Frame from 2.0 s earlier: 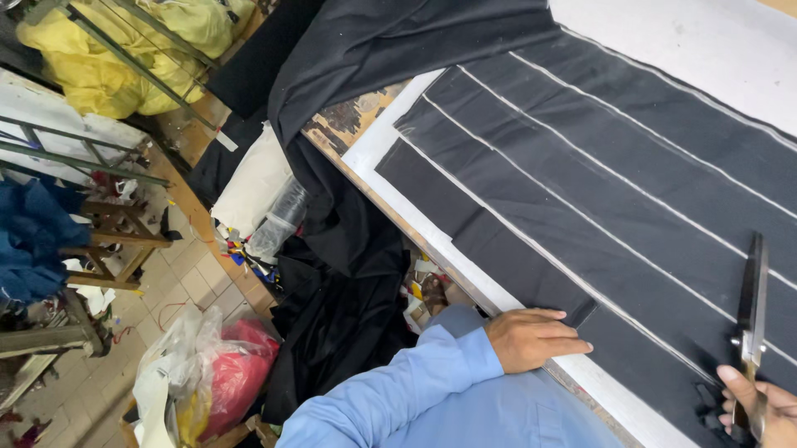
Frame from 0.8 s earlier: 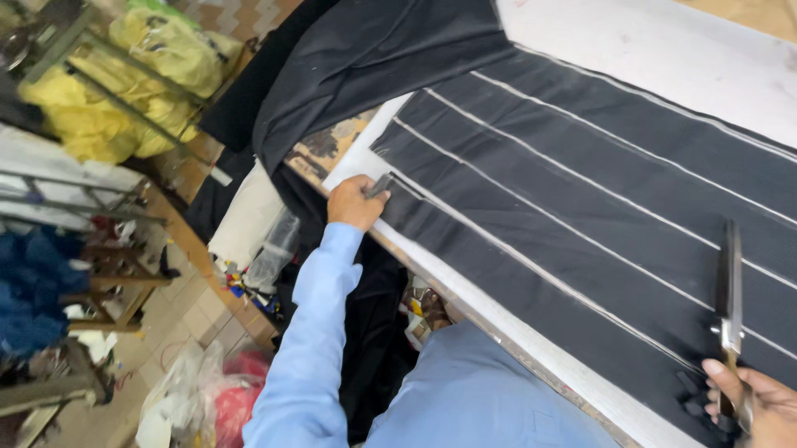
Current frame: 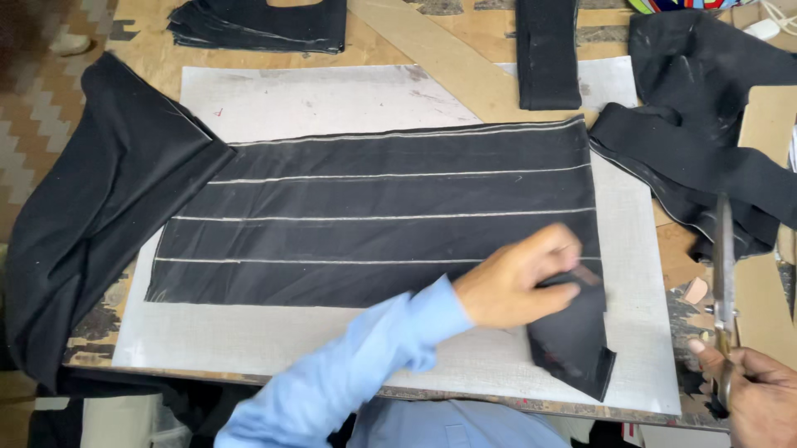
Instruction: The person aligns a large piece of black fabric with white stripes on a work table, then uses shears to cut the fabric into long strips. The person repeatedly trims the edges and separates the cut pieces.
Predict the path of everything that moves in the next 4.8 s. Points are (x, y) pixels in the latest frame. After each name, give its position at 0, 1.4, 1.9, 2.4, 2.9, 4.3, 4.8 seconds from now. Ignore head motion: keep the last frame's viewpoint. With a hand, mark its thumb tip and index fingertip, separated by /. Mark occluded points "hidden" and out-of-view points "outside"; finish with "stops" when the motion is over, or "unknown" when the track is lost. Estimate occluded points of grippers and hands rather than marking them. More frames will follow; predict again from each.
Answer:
large tailor's shears: (724, 311) hidden hidden (590, 186) stops
black fabric panel with white stripes: (386, 214) (422, 207) (424, 212) (407, 278) (415, 284) (393, 271) (401, 274)
black fabric strip: (570, 330) hidden hidden (577, 127) stops
left hand: (569, 294)/(569, 268) (177, 259)/(150, 249) (166, 253)/(166, 244) (144, 318)/(133, 304) (250, 215)/(240, 200) (256, 274)/(226, 233) (222, 301)/(178, 275)
right hand: (701, 350)/(713, 374) (541, 259)/(549, 257) (516, 255)/(521, 250) (540, 310)/(543, 304) (475, 191)/(479, 180) (456, 271)/(485, 221) (568, 341)/(618, 337)

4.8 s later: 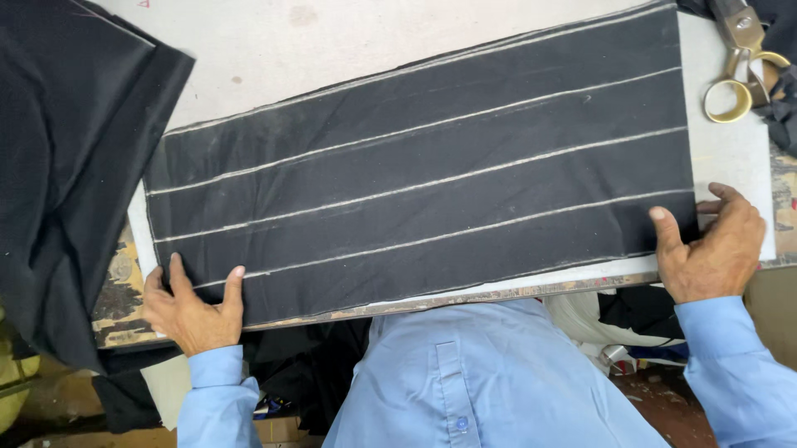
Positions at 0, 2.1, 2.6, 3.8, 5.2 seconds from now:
large tailor's shears: (742, 37) (742, 37) (742, 37) (796, 136) (775, 176)
left hand: (243, 273)/(179, 259) (200, 158)/(148, 131) (199, 171)/(143, 146) (705, 238)/(683, 221) (717, 233)/(707, 218)
right hand: (648, 216)/(706, 197) (531, 203)/(607, 143) (581, 223)/(652, 163) outside outside

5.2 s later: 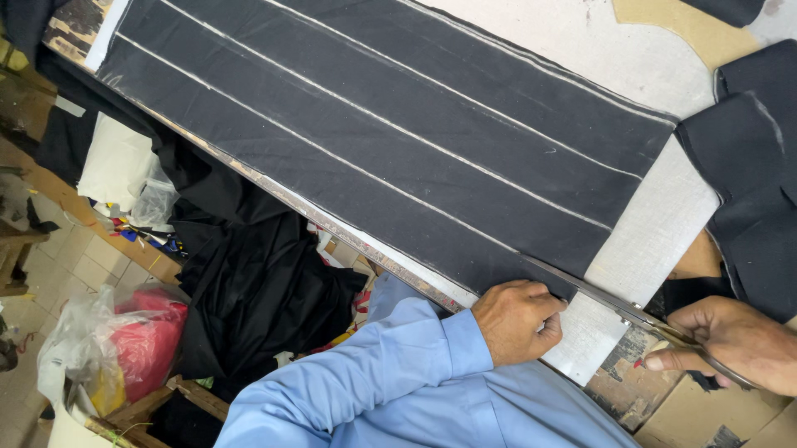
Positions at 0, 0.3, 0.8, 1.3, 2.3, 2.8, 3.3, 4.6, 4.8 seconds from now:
large tailor's shears: (635, 317) (634, 315) (597, 287) (545, 264) (476, 255) (437, 239) (426, 225) (368, 200) (349, 193)
black fabric panel with white stripes: (380, 131) (388, 133) (386, 130) (381, 130) (370, 140) (363, 136) (310, 130) (296, 117) (296, 114)
left hand: (554, 320)/(560, 306) (555, 320)/(562, 309) (554, 324)/(568, 308) (545, 333)/(558, 320) (521, 328)/(535, 314) (502, 342)/(521, 331) (301, 235)/(306, 214) (302, 237)/(303, 226) (302, 240)/(302, 230)
right hand: (652, 362)/(677, 360) (645, 358)/(671, 357) (602, 330)/(641, 325) (558, 305)/(593, 303) (487, 290)/(517, 295) (447, 271)/(480, 276) (441, 262)/(472, 262) (382, 238)/(410, 235) (361, 227)/(387, 227)

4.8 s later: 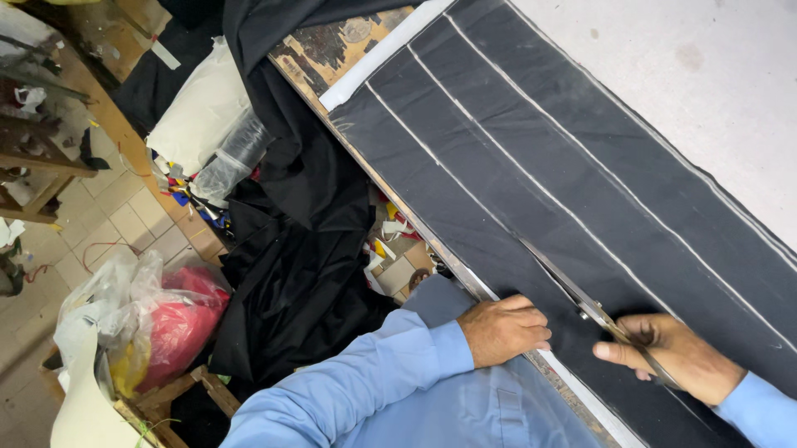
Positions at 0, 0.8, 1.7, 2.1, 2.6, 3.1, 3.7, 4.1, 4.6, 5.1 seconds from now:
large tailor's shears: (593, 311) (560, 281) (518, 236) (502, 223) (487, 212) (456, 181) (431, 158) (420, 139) (532, 173) outside
black fabric panel with white stripes: (579, 218) (576, 216) (555, 199) (551, 194) (555, 191) (553, 181) (556, 176) (562, 158) (600, 224) (600, 224)
black fabric strip: hidden hidden hidden hidden hidden hidden hidden (454, 220) (466, 227) (621, 359)
left hand: (543, 352)/(543, 340) (464, 272)/(467, 253) (458, 266)/(463, 244) (457, 263)/(462, 244) (456, 266)/(462, 246) (456, 270)/(464, 248) (459, 273)/(463, 254) (461, 271)/(467, 250) (384, 147)/(350, 104) (560, 283)/(557, 255)
right hand: (592, 350)/(626, 362) (566, 315)/(596, 330) (528, 282)/(557, 290) (514, 269)/(538, 277) (498, 256)/(524, 267) (474, 227)/(498, 241) (450, 200)/(473, 215) (435, 179)/(454, 193) (521, 232)/(554, 243) (737, 407)/(726, 434)

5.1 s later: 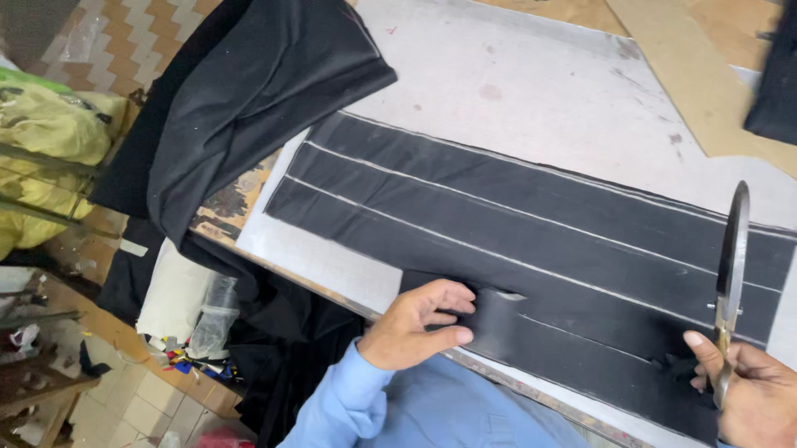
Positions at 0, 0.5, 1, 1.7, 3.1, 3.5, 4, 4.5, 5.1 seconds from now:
large tailor's shears: (727, 305) outside outside hidden outside outside outside outside outside
black fabric panel with white stripes: (523, 236) (523, 236) (523, 236) (524, 247) (506, 277) (502, 274) (512, 285) (521, 270) (525, 259)
black fabric strip: (548, 348) (624, 382) (603, 39) stops
left hand: (458, 314)/(455, 289) (594, 348)/(603, 336) outside (295, 211)/(272, 208) (262, 232)/(249, 214) (349, 217)/(327, 173) (398, 227)/(367, 189) outside/(752, 406) (765, 417)/(751, 402)
right hand: (694, 338)/(702, 366) (773, 400)/(774, 421) (796, 397)/outside (721, 337)/(743, 364) (724, 387)/(733, 394) (659, 319)/(709, 287) outside outside outside

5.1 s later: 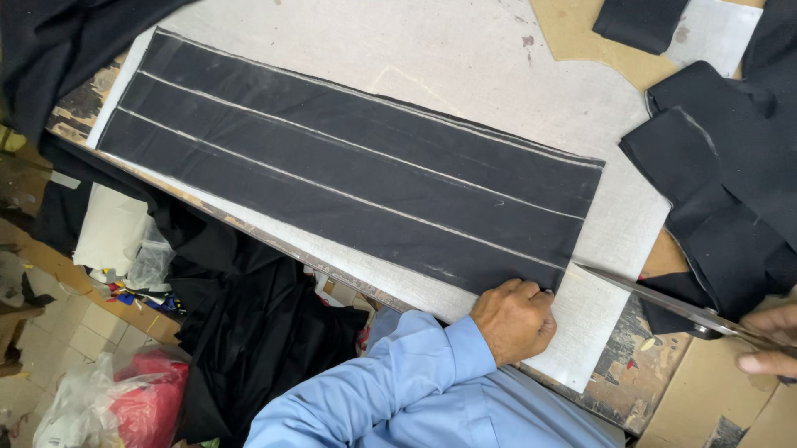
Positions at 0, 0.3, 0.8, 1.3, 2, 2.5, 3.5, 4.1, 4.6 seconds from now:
large tailor's shears: (704, 321) (642, 297) (633, 292) (624, 287) (585, 271) (552, 255) (472, 233) (452, 232) (434, 226)
black fabric panel with white stripes: (349, 168) (358, 166) (358, 166) (354, 168) (366, 162) (369, 170) (373, 171) (330, 173) (318, 170)
left hand: (546, 314)/(542, 303) (557, 319)/(553, 302) (554, 317)/(552, 297) (547, 317)/(548, 309) (550, 322)/(556, 306) (549, 321)/(557, 308) (550, 320)/(558, 309) (333, 258)/(336, 235) (320, 257)/(326, 244)
right hand: (719, 365)/(720, 353) (658, 335)/(680, 328) (660, 334)/(680, 326) (647, 326)/(675, 324) (588, 302)/(624, 296) (563, 291)/(601, 286) (475, 267)/(512, 264) (456, 258)/(486, 262) (441, 259)/(472, 253)

